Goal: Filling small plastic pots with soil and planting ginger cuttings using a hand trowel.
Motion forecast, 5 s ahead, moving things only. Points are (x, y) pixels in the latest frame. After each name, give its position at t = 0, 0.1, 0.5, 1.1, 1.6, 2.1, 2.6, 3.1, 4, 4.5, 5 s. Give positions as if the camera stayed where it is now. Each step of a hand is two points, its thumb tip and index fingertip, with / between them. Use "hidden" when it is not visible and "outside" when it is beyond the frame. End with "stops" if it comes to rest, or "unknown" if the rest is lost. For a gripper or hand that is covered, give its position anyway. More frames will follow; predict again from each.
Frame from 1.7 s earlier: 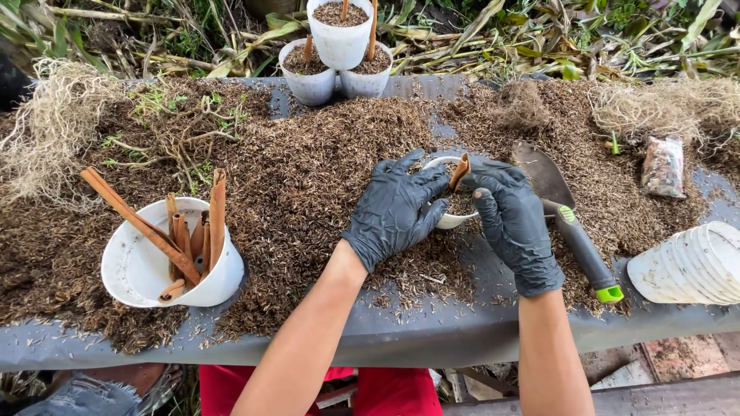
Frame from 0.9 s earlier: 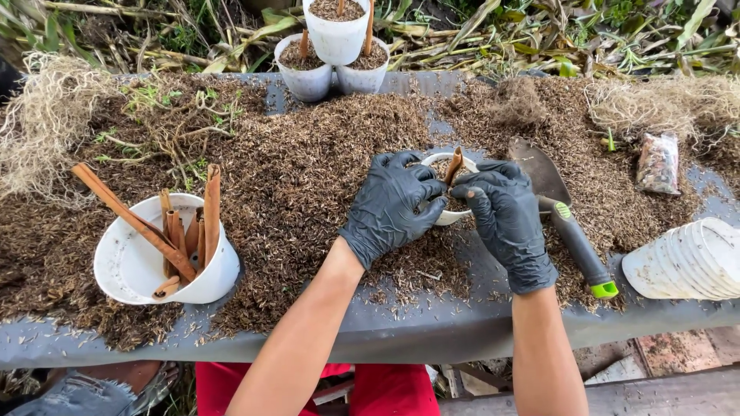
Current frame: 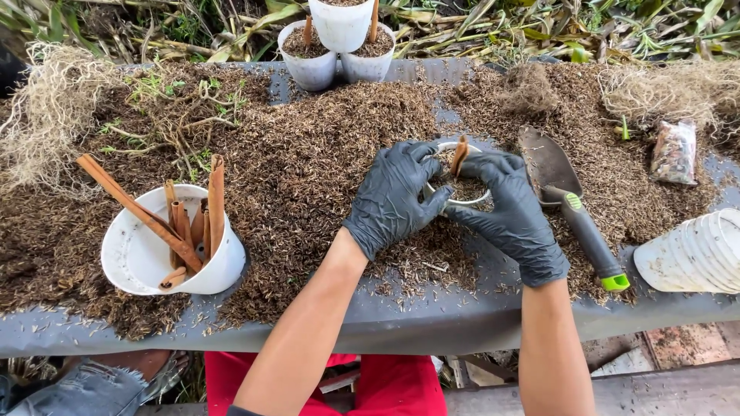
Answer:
white plastic pot with soil and a cutting: (460, 177) (460, 177) (459, 176) (461, 178) (461, 177) (459, 176) (462, 174) (461, 173) (470, 86) (429, 61) (420, 58)
left hand: (451, 193)/(443, 169) (449, 183)/(452, 169) (453, 193)/(450, 173) (443, 190)/(431, 189) (446, 194)/(439, 190) (455, 205)/(448, 196) (457, 210)/(446, 201) (450, 193)/(444, 192) (423, 150)/(424, 121) (429, 158)/(424, 145) (434, 153)/(421, 149)
right hand: (440, 214)/(459, 169) (440, 211)/(457, 172) (447, 211)/(463, 169) (447, 209)/(469, 185) (450, 207)/(472, 189) (449, 207)/(464, 186) (453, 205)/(478, 184) (452, 203)/(475, 167) (451, 118)/(480, 64) (414, 75)/(447, 30) (410, 79)/(446, 25)

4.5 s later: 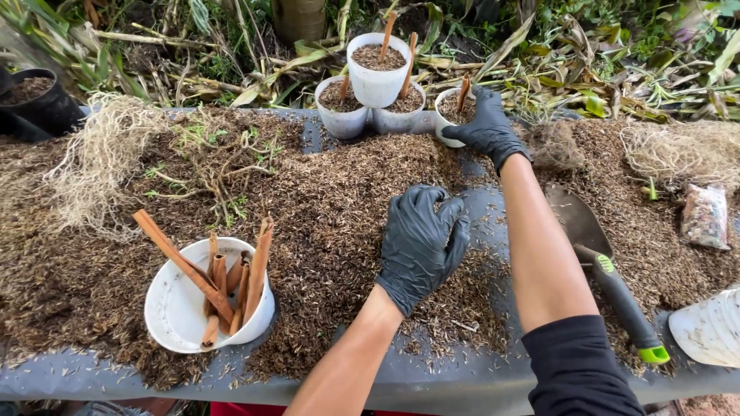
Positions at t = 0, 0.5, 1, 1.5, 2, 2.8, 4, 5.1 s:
white plastic pot with drainage holes: hidden hidden hidden outside outside (516, 235) (487, 219) (491, 226)
hand trowel with grey and green handle: (602, 265) (602, 265) (602, 265) (602, 265) (602, 265) (602, 265) (631, 274) (571, 345)
left hand: (463, 219)/(458, 205) (470, 217)/(456, 211) (453, 220)/(448, 210) (459, 222)/(458, 204) (467, 228)/(470, 196) (485, 255)/(497, 225) (477, 239)/(465, 223) (405, 292)/(400, 254)
right hand: (441, 128)/(474, 87) (439, 132)/(474, 83) (588, 200)/(593, 186) outside outside (564, 276)/(581, 232) (647, 290)/(654, 276) (597, 361)/(577, 327)

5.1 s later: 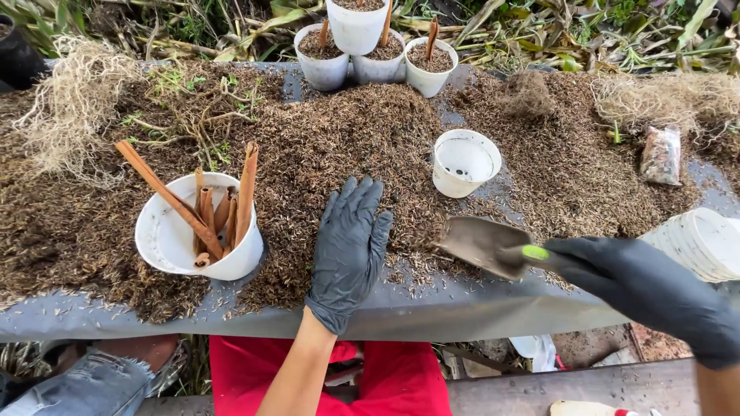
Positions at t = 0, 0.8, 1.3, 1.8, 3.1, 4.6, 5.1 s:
hand trowel with grey and green handle: (533, 252) (441, 222) (446, 223) (449, 225) (449, 226) (445, 229) (446, 221)
left hand: (385, 217)/(380, 183) (394, 242)/(387, 195) (395, 246)/(374, 196) (398, 251)/(378, 199) (396, 254)/(388, 208) (397, 225)/(399, 208) (398, 204)/(400, 197)
right hand: (557, 273)/(542, 249) (458, 242)/(451, 213) (465, 244)/(458, 220) (462, 247)/(457, 215) (467, 246)/(461, 215) (459, 246)/(457, 218) (460, 241)/(458, 217)

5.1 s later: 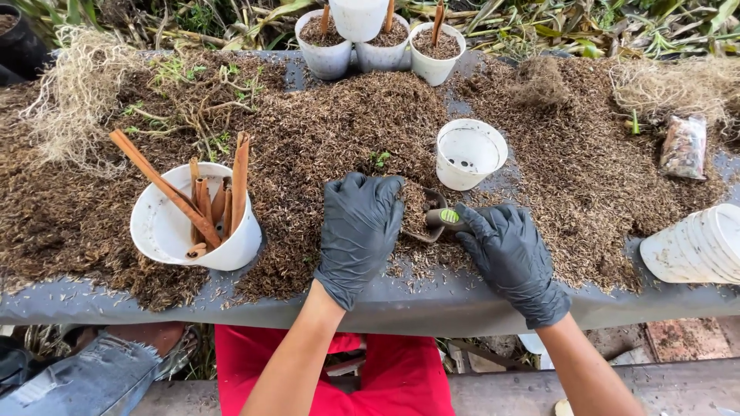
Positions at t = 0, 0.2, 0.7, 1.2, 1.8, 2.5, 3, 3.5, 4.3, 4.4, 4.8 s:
hand trowel with grey and green handle: (449, 216) (447, 216) (447, 216) (447, 218) (448, 219) (546, 190) (588, 151) (562, 118) (570, 193) (571, 229) (515, 234)
left hand: (397, 198)/(399, 192) (377, 193)/(380, 188) (400, 188)/(392, 187) (386, 201)/(374, 180) (414, 219)/(363, 165) (393, 244)/(343, 195) (409, 255)/(369, 196) (411, 258)/(376, 198) (390, 244)/(357, 196) (388, 244)/(356, 196) (393, 242)/(355, 190)
right hand: (463, 237)/(462, 211) (462, 235)/(460, 207) (463, 236)/(461, 209) (462, 237)/(461, 210) (462, 238)/(460, 210) (564, 210)/(560, 175) (609, 164)/(602, 133) (589, 115)/(606, 118) (596, 213)/(582, 173) (599, 242)/(580, 213) (530, 252)/(527, 224)

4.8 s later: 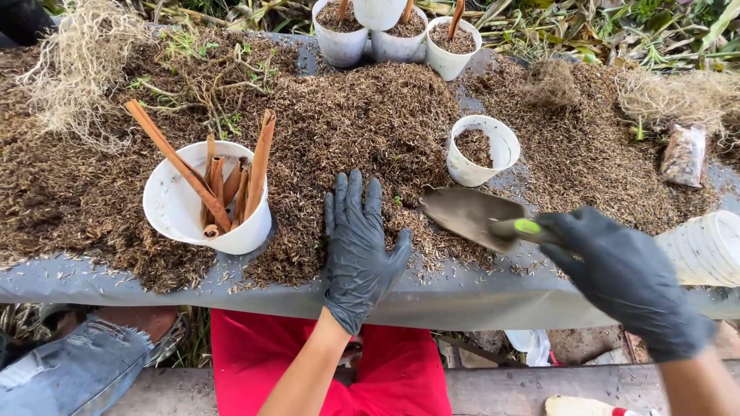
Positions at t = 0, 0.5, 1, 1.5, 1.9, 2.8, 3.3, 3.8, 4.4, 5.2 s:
white plastic pot with drainage holes: (482, 150) (482, 150) (482, 150) (482, 150) (482, 150) (482, 150) (482, 150) (494, 154) (492, 169) (481, 175)
hand trowel with grey and green handle: (526, 228) (430, 200) (439, 206) (446, 204) (449, 202) (559, 167) (587, 177) (596, 152) (587, 137) (654, 157)
left hand: (406, 230)/(372, 176) (406, 233)/(376, 176) (414, 219)/(371, 165) (441, 198)/(406, 130) (411, 191)/(379, 138) (438, 207)/(385, 137) (507, 212)/(473, 124) (515, 185)/(488, 100) (507, 215)/(489, 125) (499, 204)/(484, 168)
right hand: (541, 246)/(539, 218) (446, 217)/(450, 202) (458, 224)/(460, 202) (458, 218)/(454, 194) (460, 223)/(456, 191) (574, 191)/(570, 161) (601, 193)/(593, 168) (607, 163)/(609, 142) (617, 116)/(703, 37) (678, 176)/(689, 134)

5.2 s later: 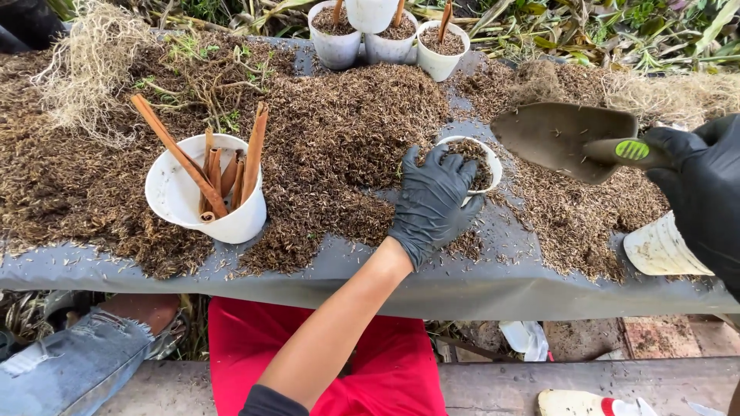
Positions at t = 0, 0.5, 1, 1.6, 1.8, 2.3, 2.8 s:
white plastic pot with drainage holes: (468, 169) (468, 170) (482, 156) (473, 161) stops
hand trowel with grey and green handle: (630, 150) (629, 154) (644, 152) (570, 231) (582, 253) (462, 233) (420, 223)
left hand: (486, 197)/(471, 163) (484, 198)/(481, 160) (485, 178)/(503, 161) (379, 188)/(379, 152) (364, 202)/(367, 172) (375, 192)/(382, 166) (373, 160)/(380, 140)
right hand: (653, 168)/(661, 128) (647, 166)/(662, 130) (661, 167)/(677, 132) (603, 251)/(588, 213) (614, 267)/(594, 233) (478, 247)/(480, 228) (432, 241)/(436, 220)

